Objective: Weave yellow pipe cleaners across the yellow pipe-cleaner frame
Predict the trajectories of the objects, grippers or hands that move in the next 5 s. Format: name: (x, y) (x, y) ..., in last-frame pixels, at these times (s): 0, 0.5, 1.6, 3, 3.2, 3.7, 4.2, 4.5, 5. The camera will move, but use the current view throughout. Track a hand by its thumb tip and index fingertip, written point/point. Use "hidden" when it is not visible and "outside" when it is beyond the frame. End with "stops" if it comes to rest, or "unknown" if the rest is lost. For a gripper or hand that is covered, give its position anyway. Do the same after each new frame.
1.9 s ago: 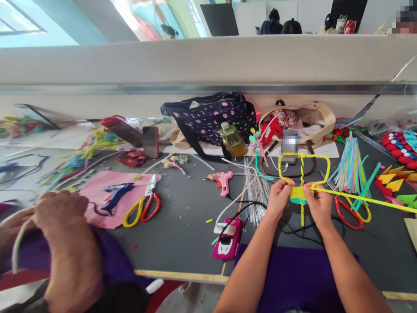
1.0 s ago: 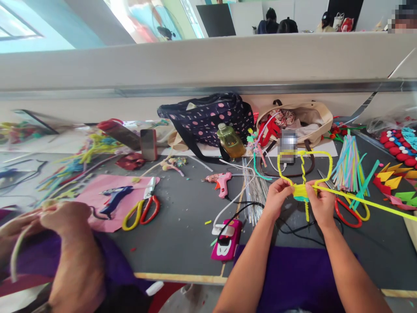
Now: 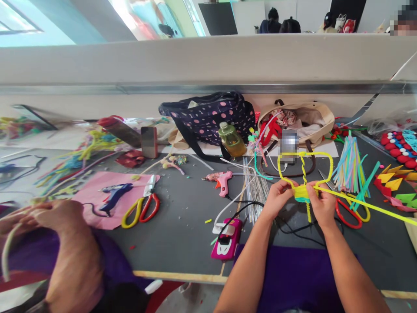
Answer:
long yellow pipe cleaner: (365, 204) (366, 206) (354, 178) (360, 180) (354, 179) (356, 179) (356, 180) (360, 181) (362, 185)
right hand: (309, 187)/(308, 188) (310, 187)/(308, 187) (316, 181)/(310, 179) stops

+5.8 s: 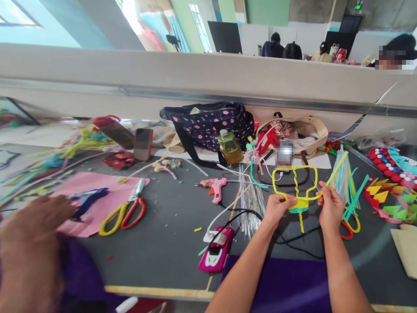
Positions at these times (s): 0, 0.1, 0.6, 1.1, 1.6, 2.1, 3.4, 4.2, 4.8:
yellow pipe-cleaner frame with woven yellow and green base: (297, 193) (297, 192) (291, 187) (289, 186) (299, 192) (308, 210) (300, 197) (302, 201) (302, 201)
long yellow pipe cleaner: (331, 178) (327, 177) (309, 177) (307, 184) (323, 182) (336, 201) (322, 179) (327, 186) (324, 180)
left hand: (299, 200)/(298, 200) (299, 200)/(297, 199) (293, 194)/(292, 195) (291, 192)/(290, 192) (300, 201)/(298, 201) (303, 215)/(301, 215) (298, 201)/(297, 202) (298, 206)/(296, 206) (297, 207)/(298, 206)
right hand: (325, 187)/(322, 183) (322, 187)/(322, 180) (315, 192)/(313, 183) (313, 193)/(309, 187) (332, 187)/(324, 179) (334, 186)/(330, 186) (309, 192)/(308, 189) (314, 205)/(311, 197) (319, 199)/(318, 201)

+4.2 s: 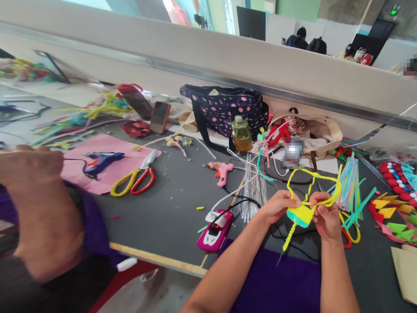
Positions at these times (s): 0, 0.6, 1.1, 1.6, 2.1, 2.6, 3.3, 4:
yellow pipe-cleaner frame with woven yellow and green base: (307, 201) (307, 201) (301, 186) (306, 186) stops
long yellow pipe cleaner: (336, 191) (333, 184) (341, 180) (342, 183) (341, 183) (341, 185) (333, 184) (334, 185)
left hand: (302, 205)/(300, 205) (302, 206)/(301, 205) (301, 193)/(298, 191) (297, 188)/(298, 191) (302, 198)/(299, 190) (303, 200)/(299, 194) (298, 190)/(300, 195) (295, 190)/(293, 193)
right hand: (319, 207)/(317, 198) (326, 202)/(323, 204) (319, 193)/(318, 195) (314, 192)/(318, 193) stops

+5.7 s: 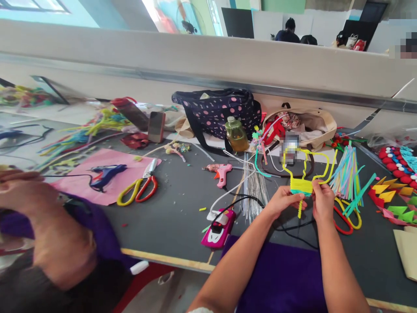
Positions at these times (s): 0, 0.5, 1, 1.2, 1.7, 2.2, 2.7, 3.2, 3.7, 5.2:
yellow pipe-cleaner frame with woven yellow and green base: (304, 177) (294, 180) (292, 179) (291, 180) (294, 178) (292, 180) (290, 181) (289, 180) (292, 183) (292, 188)
long yellow pipe cleaner: (331, 171) (324, 171) (324, 169) (324, 170) (328, 173) (325, 171) (330, 171) (315, 163) (310, 159) (299, 165)
left hand: (306, 195)/(308, 196) (299, 186)/(298, 189) (297, 185)/(295, 187) (296, 184)/(294, 188) (282, 172)/(294, 181) (296, 184)/(292, 186) (295, 185)/(291, 188) (293, 185)/(288, 187) (296, 189)/(290, 189) (295, 189)/(290, 189)
right hand: (314, 181)/(313, 184) (305, 183)/(305, 184) (305, 183)/(306, 185) (304, 183)/(305, 184) (304, 184)/(307, 186) (302, 184)/(304, 185) (302, 186)/(303, 187) (301, 187)/(301, 189) (301, 189)/(303, 188) (295, 193)/(296, 191)

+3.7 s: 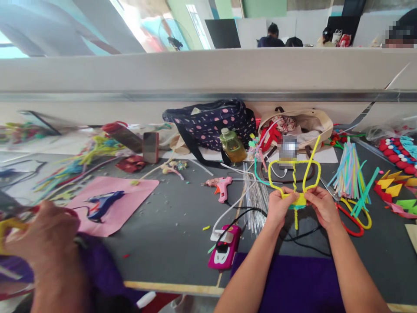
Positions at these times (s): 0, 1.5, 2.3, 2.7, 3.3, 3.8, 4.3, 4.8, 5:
long yellow pipe cleaner: (310, 163) (300, 169) (305, 166) (301, 168) (297, 167) (296, 169) (296, 167) (298, 166) (298, 163)
left hand: (299, 195)/(294, 196) (299, 196)/(294, 195) (294, 188)/(297, 184) (295, 190)/(296, 186) (295, 191)/(292, 185) (293, 189)/(291, 189) (294, 189)/(290, 187) (297, 191)/(296, 191) (298, 193)/(295, 191)
right hand: (305, 195)/(307, 193) (299, 200)/(301, 197) (306, 193)/(308, 185) (308, 191)/(308, 185) (307, 191)/(309, 188) (308, 191)/(309, 188) (303, 193)/(304, 192) stops

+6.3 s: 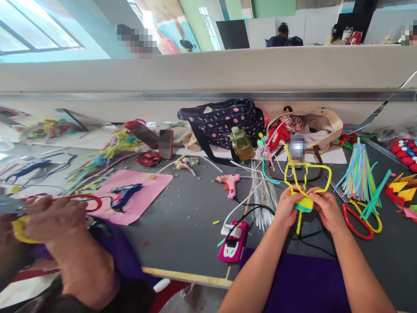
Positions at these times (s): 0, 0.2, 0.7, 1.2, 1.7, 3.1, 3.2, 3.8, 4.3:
yellow pipe-cleaner frame with woven yellow and green base: (305, 192) (306, 191) (306, 190) (304, 188) (306, 188) (310, 185) stops
long yellow pipe cleaner: (293, 169) (288, 170) (285, 171) (290, 164) (289, 165) (273, 187) (272, 187) (276, 188) (276, 188)
left hand: (306, 195)/(301, 189) (302, 193)/(295, 184) (302, 188)/(298, 191) stops
right hand: (310, 194)/(308, 194) (312, 192)/(310, 192) (311, 193)/(309, 193) (313, 192)/(310, 191) (313, 193)/(313, 194) (316, 190)/(315, 192) stops

